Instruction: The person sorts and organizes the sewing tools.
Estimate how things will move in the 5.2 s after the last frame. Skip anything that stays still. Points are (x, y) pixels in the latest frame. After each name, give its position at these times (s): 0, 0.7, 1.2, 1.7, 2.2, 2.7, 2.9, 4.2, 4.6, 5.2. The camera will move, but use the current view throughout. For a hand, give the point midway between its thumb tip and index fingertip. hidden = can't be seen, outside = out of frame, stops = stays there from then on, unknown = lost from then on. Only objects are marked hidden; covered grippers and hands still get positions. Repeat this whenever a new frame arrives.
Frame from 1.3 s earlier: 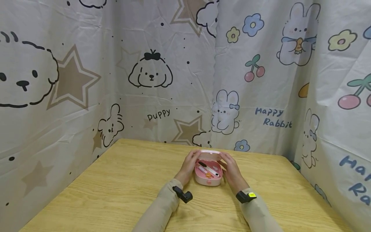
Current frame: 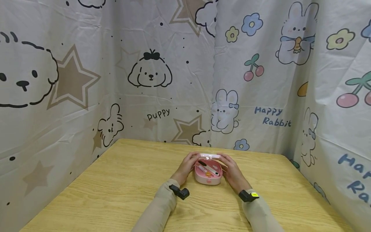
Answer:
left hand: (199, 153) (199, 155) (199, 157) (199, 158) (200, 159) (200, 160) stops
right hand: (217, 154) (218, 157) (217, 159) (217, 161) (216, 163) (216, 164) stops

